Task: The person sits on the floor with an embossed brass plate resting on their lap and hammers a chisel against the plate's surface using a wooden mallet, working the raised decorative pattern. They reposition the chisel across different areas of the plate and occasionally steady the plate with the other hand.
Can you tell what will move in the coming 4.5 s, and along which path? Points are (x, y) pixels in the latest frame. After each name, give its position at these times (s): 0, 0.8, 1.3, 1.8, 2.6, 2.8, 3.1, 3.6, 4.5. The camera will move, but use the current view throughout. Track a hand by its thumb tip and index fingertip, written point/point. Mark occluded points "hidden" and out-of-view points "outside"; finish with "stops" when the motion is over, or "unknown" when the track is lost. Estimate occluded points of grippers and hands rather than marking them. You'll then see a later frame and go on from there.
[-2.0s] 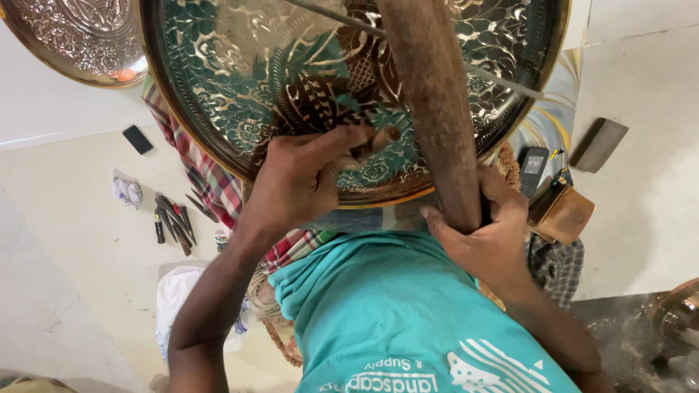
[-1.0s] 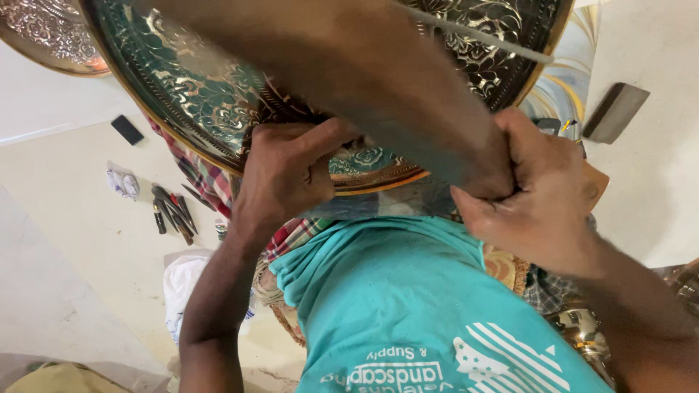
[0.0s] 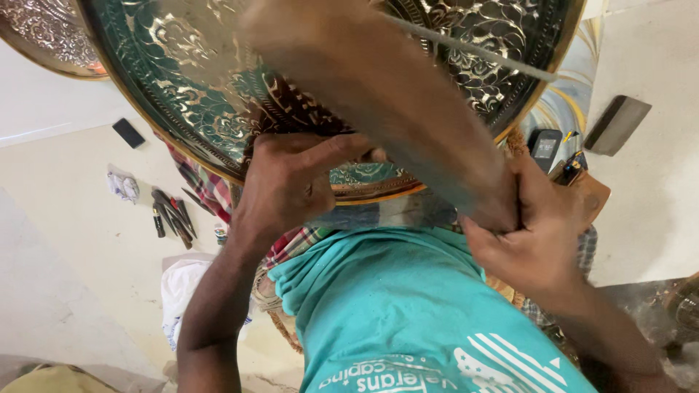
wooden mallet stick: (382, 104) (450, 104) (393, 111) (400, 119) (489, 161) (605, 232) (583, 160) (489, 129) (549, 152)
small wood-handled chisel: (374, 156) (385, 156) (375, 151) (371, 152) (416, 169) (419, 171) (419, 171) (417, 174) (416, 177)
left hand: (316, 170)/(363, 141) (324, 168)/(375, 137) (326, 160)/(374, 131) (325, 163)/(369, 132) (341, 162)/(409, 149) (346, 154)/(412, 151) (343, 161)/(407, 151) (352, 167)/(402, 155) (352, 165)/(412, 156)
right hand: (469, 216)/(494, 173) (471, 206)/(496, 169) (471, 211)/(490, 174) (482, 211)/(496, 181) (441, 236)/(460, 222) (454, 225)/(465, 235) (463, 221)/(502, 212) (451, 221)/(468, 206) (455, 218)/(469, 211)

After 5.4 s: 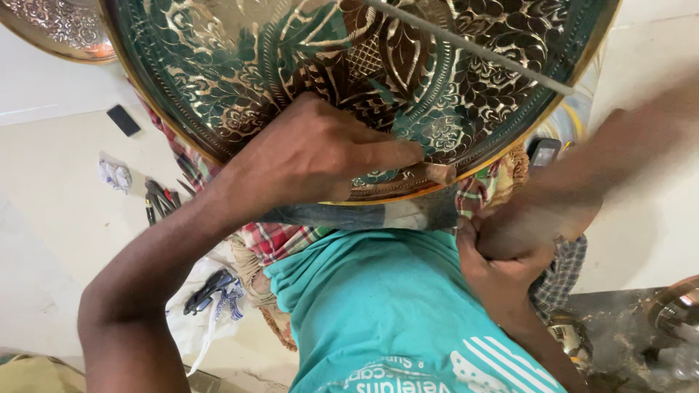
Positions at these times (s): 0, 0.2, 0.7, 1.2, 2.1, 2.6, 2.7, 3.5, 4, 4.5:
wooden mallet stick: (595, 175) (599, 209) (576, 146) (560, 169) (506, 189) (567, 232) (496, 205) (576, 252) (614, 270) (608, 261)
small wood-handled chisel: (429, 170) (431, 167) (429, 150) (439, 173) (437, 179) (437, 181) (435, 180) (437, 182) (446, 178) (446, 176)
left hand: (352, 162)/(419, 149) (351, 159)/(420, 146) (351, 156)/(415, 129) (360, 155)/(434, 151) (360, 157)/(419, 154) (374, 152)/(433, 152) (363, 162)/(431, 157) (373, 153)/(443, 153) (382, 152)/(441, 153) (358, 149)/(432, 153)
right hand: (467, 221)/(481, 224) (465, 216)/(485, 216) (462, 218)/(484, 205) (460, 208)/(475, 208) (480, 214)/(496, 200) (496, 205)/(513, 206) (485, 219)/(495, 210) (489, 199)/(506, 204) (497, 207)/(518, 207) (507, 202)/(523, 210)

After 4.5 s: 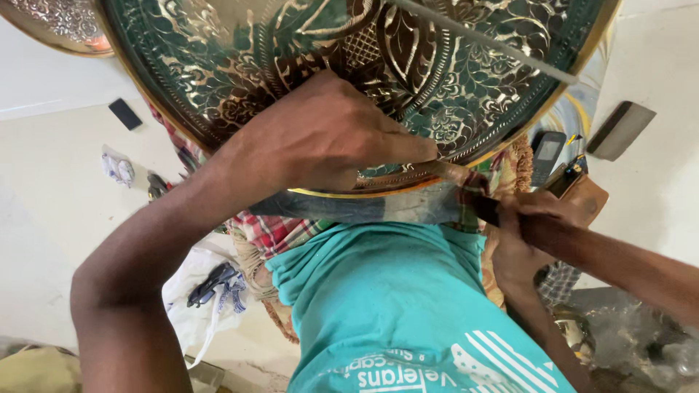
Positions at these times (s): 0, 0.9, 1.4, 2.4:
wooden mallet stick: (612, 257) (522, 209) (584, 257) (500, 193)
small wood-handled chisel: (448, 170) (441, 178) (439, 179) (439, 183)
left hand: (359, 143)/(433, 146) (382, 137)/(429, 143) (388, 137)/(447, 145) (373, 138)/(439, 149)
right hand: (510, 197)/(526, 205) (492, 185)/(507, 192) (491, 179)/(505, 183) (483, 192)/(508, 179)

